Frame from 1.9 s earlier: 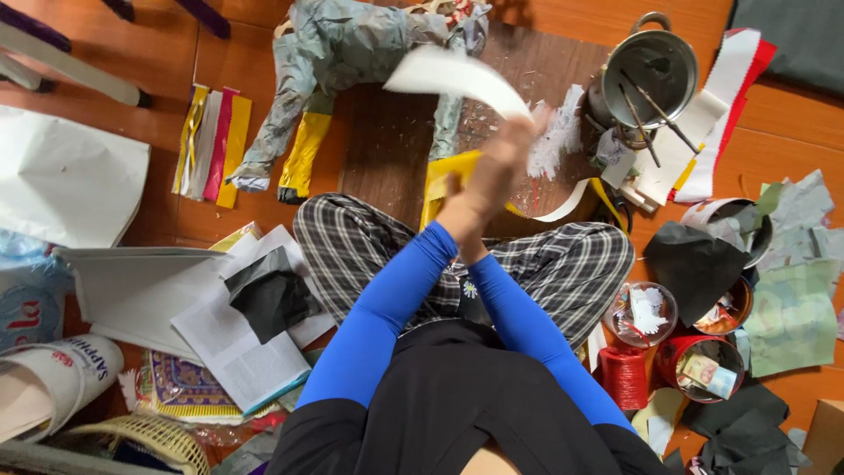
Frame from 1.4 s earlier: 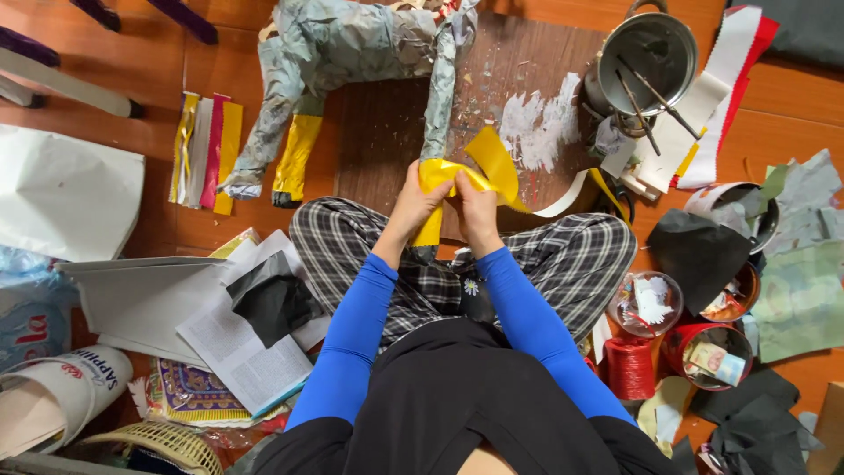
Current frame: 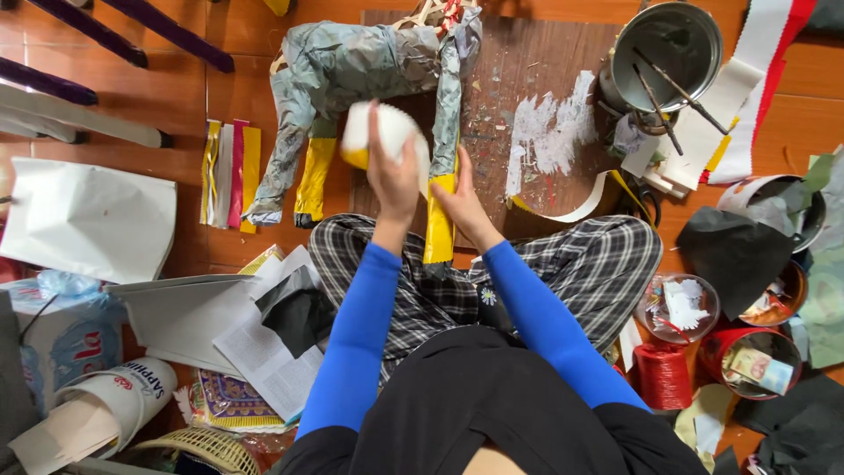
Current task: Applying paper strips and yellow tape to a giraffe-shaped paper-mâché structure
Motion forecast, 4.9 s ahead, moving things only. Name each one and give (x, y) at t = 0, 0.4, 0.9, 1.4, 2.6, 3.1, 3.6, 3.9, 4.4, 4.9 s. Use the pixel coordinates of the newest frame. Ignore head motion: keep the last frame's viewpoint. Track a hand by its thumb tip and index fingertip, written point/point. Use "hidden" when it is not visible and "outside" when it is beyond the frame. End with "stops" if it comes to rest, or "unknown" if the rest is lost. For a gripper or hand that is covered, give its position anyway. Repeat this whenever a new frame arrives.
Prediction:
paper-mâché giraffe figure: (369, 59) (383, 59) (368, 59) (360, 50) (330, 57) (355, 79) (360, 89) (353, 85) (331, 81) (323, 75)
yellow paper strip with white back: (382, 135) (508, 155) (474, 151) (399, 144) (442, 146) (430, 158) (435, 157) (439, 152) (436, 145) (438, 134)
thin glue brush: (658, 111) (658, 111) (658, 111) (658, 111) (658, 111) (658, 111) (643, 103) (640, 87) (563, 175) (436, 177)
left hand: (412, 135)/(371, 107) (478, 172)/(476, 156) (452, 182)/(430, 161) (463, 194)/(421, 146) (458, 167)/(441, 150) (428, 147)/(442, 161) (428, 147)/(442, 153) (428, 140)/(440, 148) (402, 120)/(435, 111) (397, 114)/(437, 104)
right hand: (437, 182)/(468, 144) (456, 174)/(468, 176) (470, 173)/(463, 193) (450, 146)/(439, 159) (460, 149)/(454, 140) (433, 148)/(445, 127) (652, 123)/(672, 107) (629, 139)/(642, 103) (570, 172)/(574, 146) (452, 211)/(440, 185)

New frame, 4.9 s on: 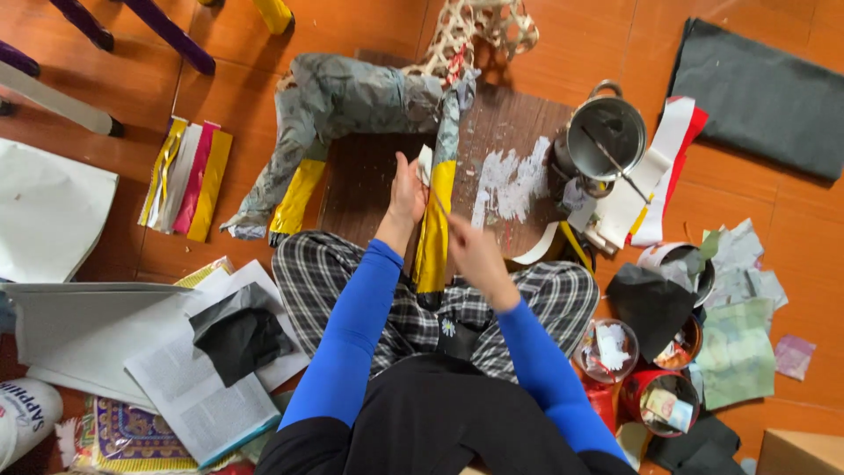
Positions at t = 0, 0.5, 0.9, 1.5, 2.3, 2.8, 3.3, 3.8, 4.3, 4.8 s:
paper-mâché giraffe figure: (369, 100) (378, 95) (392, 92) (425, 101) (428, 121) (530, 130) (565, 141) stops
yellow paper strip with white back: (437, 172) (440, 165) (442, 167) (441, 191) (447, 180) (513, 136) (575, 139) stops
yellow paper strip with white back: (538, 251) (538, 251) (538, 251) (538, 251) (538, 251) (538, 251) (536, 260) (528, 313) (527, 319) (517, 292)
thin glue brush: (440, 206) (443, 194) (514, 191) (608, 186) stops
left hand: (397, 150)/(431, 148) (396, 152)/(427, 151) (406, 154)/(432, 152) (452, 167)/(454, 162) (405, 187)/(384, 163) (307, 192)/(309, 189) (400, 241)/(389, 229) (511, 335)/(523, 275) (497, 319)/(516, 307) (457, 278)/(484, 268)
right hand: (447, 240)/(438, 215) (455, 231)/(449, 207) (536, 185)/(539, 157) (440, 267)/(441, 244) (437, 265)/(453, 238) (535, 228)/(513, 220) (570, 269)/(571, 259) (534, 337)/(535, 308) (519, 333)/(520, 299) (613, 337)/(601, 319)

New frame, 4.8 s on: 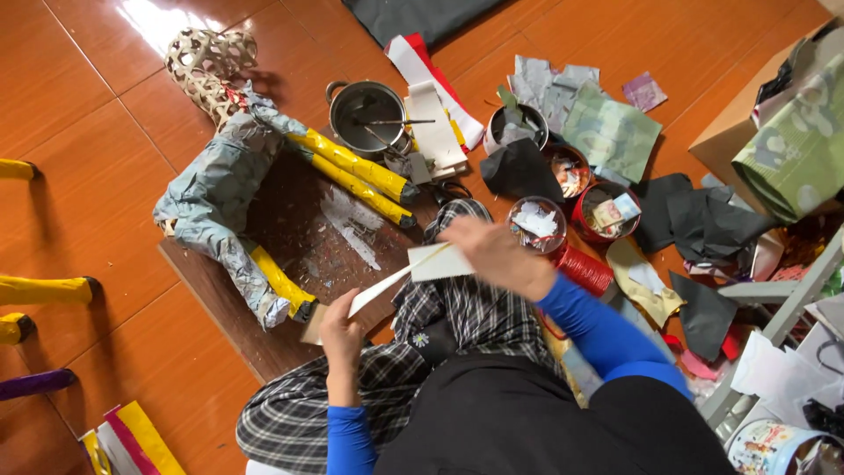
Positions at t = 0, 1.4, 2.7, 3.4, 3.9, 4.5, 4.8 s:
paper-mâché giraffe figure: (227, 169) (207, 201) (204, 250) (168, 258) (176, 288) (194, 276) (206, 281)
yellow paper strip with white back: (316, 142) (309, 171) hidden hidden hidden hidden hidden
yellow paper strip with white back: (396, 277) (420, 361) stops
black paper sheet: (520, 169) (396, 274) (332, 340) (291, 359) (289, 354) (322, 340) (338, 334)
left hand: (355, 316)/(359, 290) (241, 358)/(260, 341) (305, 353)/(315, 340) (283, 364)/(312, 329) (291, 344)/(299, 337) (290, 336)/(304, 326) (304, 337)/(300, 322)
right hand: (460, 235)/(441, 234) (410, 301)/(400, 285) (343, 327)/(331, 303) (294, 342)/(286, 338) (292, 331)/(287, 319) (283, 323)/(288, 290) (298, 320)/(297, 294)

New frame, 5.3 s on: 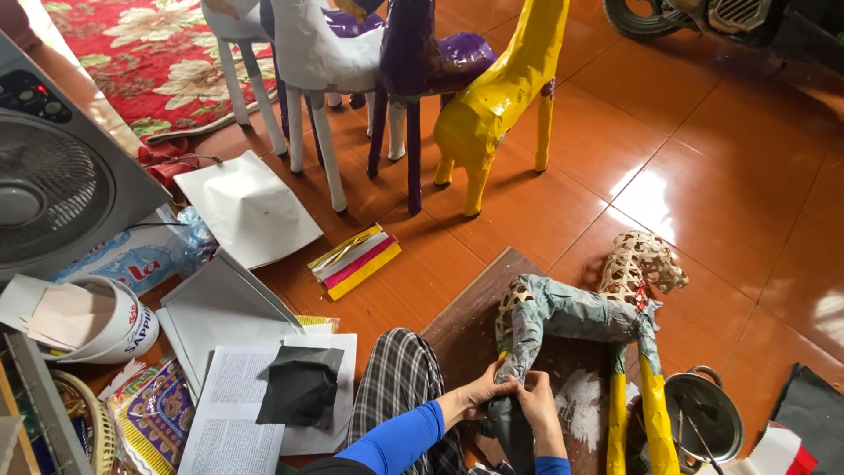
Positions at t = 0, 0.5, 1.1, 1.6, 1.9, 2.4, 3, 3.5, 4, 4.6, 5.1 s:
paper-mâché giraffe figure: (580, 313) (582, 306) (575, 305) (582, 304) (581, 333) (534, 337) (540, 331) (541, 332) (536, 335) (594, 301) (589, 313)
black paper sheet: (508, 420) (503, 415) (506, 410) (497, 401) (494, 418) (494, 414) (504, 405) (509, 401) (505, 401) (505, 397) (494, 396)
left hand: (519, 382)/(510, 358) (516, 387)/(521, 378) (520, 388)/(521, 384) (510, 355)/(514, 381) (506, 378)/(501, 371) (512, 416)/(494, 380) (511, 405)/(507, 409) (516, 404)/(506, 400) (520, 401)/(509, 397) (518, 389)/(519, 389) (507, 396)/(504, 397)
right hand: (510, 376)/(526, 375) (534, 420)/(528, 413) (521, 400)/(531, 390) (512, 359)/(531, 366) (510, 378)/(518, 374) (511, 382)/(525, 380) (518, 360)/(550, 354) (503, 405)/(541, 398) (522, 452)/(538, 433) outside outside

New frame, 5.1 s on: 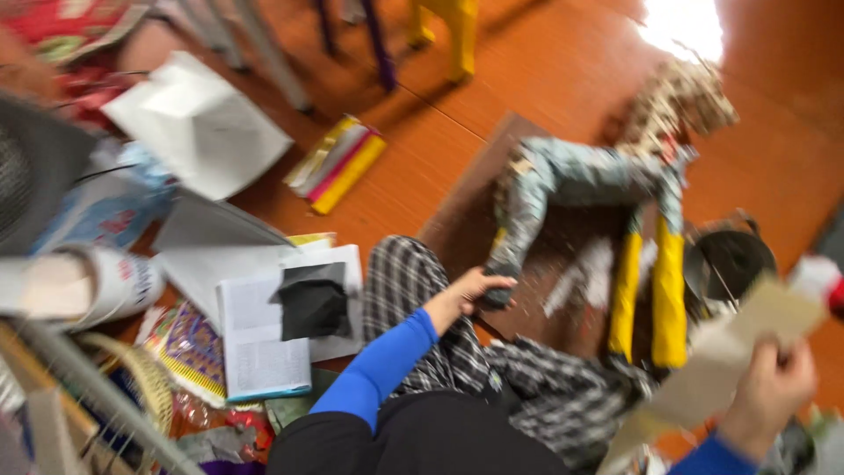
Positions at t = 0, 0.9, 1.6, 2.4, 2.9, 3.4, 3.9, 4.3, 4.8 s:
paper-mâché giraffe figure: (589, 174) (610, 193) (625, 171) (612, 176) (605, 166) (608, 188) (609, 192) stops
yellow paper strip with white back: (712, 363) (660, 323) (679, 295) (597, 363) (604, 345) (597, 301) (599, 301) (602, 300) (608, 294)
black paper sheet: (498, 284) (496, 304) (526, 283) (517, 300) (515, 299) (521, 310) stops
left hand: (510, 282)/(510, 282) (508, 301)/(502, 299) (543, 275)/(535, 272) (510, 238)/(520, 273) (513, 272)/(512, 270) (513, 282)/(508, 278) (509, 284)/(499, 262) (527, 278)/(531, 278) (542, 289)/(537, 286)
right hand: (770, 340)/(765, 358) (697, 280)/(687, 279) (670, 316)/(673, 276) (521, 286)/(517, 264) (530, 300)/(538, 278) (557, 305)/(558, 309) (557, 298)/(559, 305) (559, 300)/(562, 302) (534, 292)/(555, 272)

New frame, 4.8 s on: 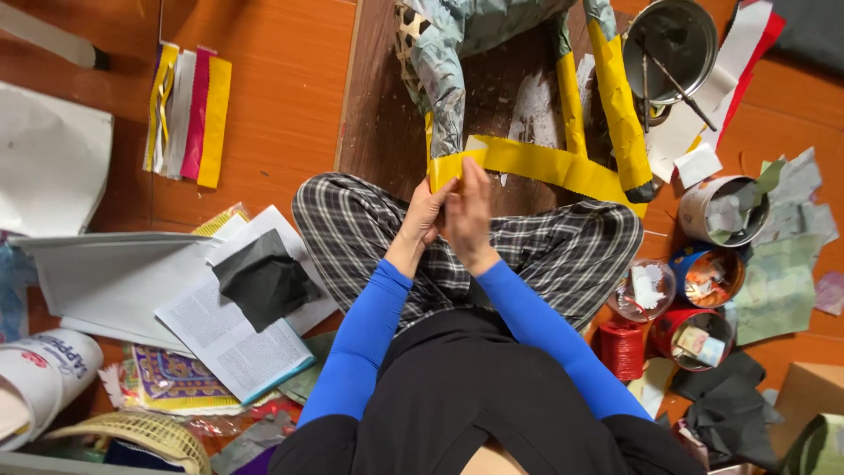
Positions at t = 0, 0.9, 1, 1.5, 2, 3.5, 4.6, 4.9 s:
paper-mâché giraffe figure: (494, 16) (498, 2) (498, 5) (491, 1) (496, 1) outside (500, 11) (477, 22)
yellow paper strip with white back: (527, 158) (527, 162) (521, 161) (375, 160) (547, 130) (518, 136) (399, 62) (540, 121)
black paper sheet: (450, 202) (455, 204) (456, 205) (449, 210) (454, 208) (468, 195) (467, 218) (469, 216)
left hand: (458, 176)/(453, 169) (401, 173)/(366, 152) (384, 172)/(335, 152) (370, 161)/(332, 154) (451, 157)/(414, 127) (435, 157)/(432, 131) (477, 104)/(464, 59) (509, 165)/(497, 129)
right hand: (449, 193)/(463, 157) (444, 168)/(447, 146) (441, 167)/(448, 142) (440, 158)/(464, 127) (476, 152)/(480, 165) (453, 112)/(451, 118) (459, 177)/(463, 163) (488, 143)/(475, 147)

